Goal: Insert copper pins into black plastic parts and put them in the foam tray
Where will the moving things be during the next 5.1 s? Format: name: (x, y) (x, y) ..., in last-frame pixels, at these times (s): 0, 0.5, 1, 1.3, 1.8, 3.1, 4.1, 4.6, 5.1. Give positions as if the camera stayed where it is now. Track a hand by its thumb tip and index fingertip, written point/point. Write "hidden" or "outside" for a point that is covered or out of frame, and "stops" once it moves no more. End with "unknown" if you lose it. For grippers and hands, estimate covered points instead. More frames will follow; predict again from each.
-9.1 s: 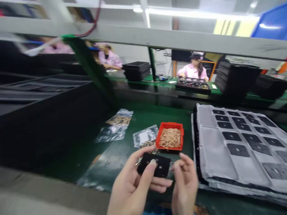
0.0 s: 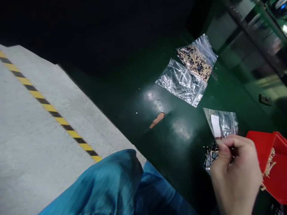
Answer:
clear plastic bag with white label: (222, 125) (210, 138) (197, 150) stops
thin black strip: hidden hidden (256, 204) (261, 210) (255, 200) outside outside outside outside

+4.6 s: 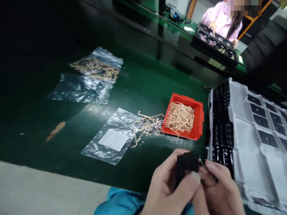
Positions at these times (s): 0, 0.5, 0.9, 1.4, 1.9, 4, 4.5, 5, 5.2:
black plastic part: (187, 168) (158, 159) (161, 158) (169, 160) (168, 160) (166, 168) (173, 168) (181, 167) (179, 170)
thin black strip: (207, 173) (176, 156) (181, 154) (186, 154) (184, 155) hidden hidden hidden hidden
left hand: (198, 172)/(197, 162) (171, 159)/(171, 163) (168, 158)/(180, 154) (170, 164)/(176, 157) (169, 164)/(179, 158) (160, 160)/(164, 179) (170, 165)/(178, 161) (179, 160)/(191, 162) (175, 161)/(186, 167)
right hand: (196, 176)/(202, 161) (176, 156)/(181, 140) (179, 158)/(180, 140) (184, 158)/(183, 144) (183, 160)/(182, 148) unknown

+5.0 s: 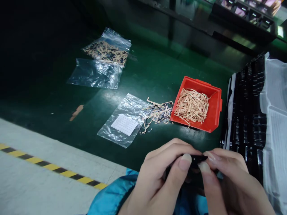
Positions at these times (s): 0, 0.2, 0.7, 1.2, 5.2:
black plastic part: (193, 162) (190, 166) (181, 162) (183, 161) (179, 183)
left hand: (190, 154)/(206, 160) (185, 155)/(199, 164) (181, 150)/(190, 166) (180, 150)/(189, 164) (200, 178)/(197, 178)
right hand: (208, 174)/(208, 155) (204, 176)/(206, 158) (196, 172)/(208, 148) (195, 171)/(208, 144) unknown

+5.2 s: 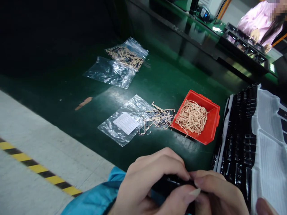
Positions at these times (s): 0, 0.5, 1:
black plastic part: (175, 185) (183, 185) (192, 182)
left hand: (193, 184)/(192, 183) (187, 172)/(193, 183) (195, 175)/(196, 188)

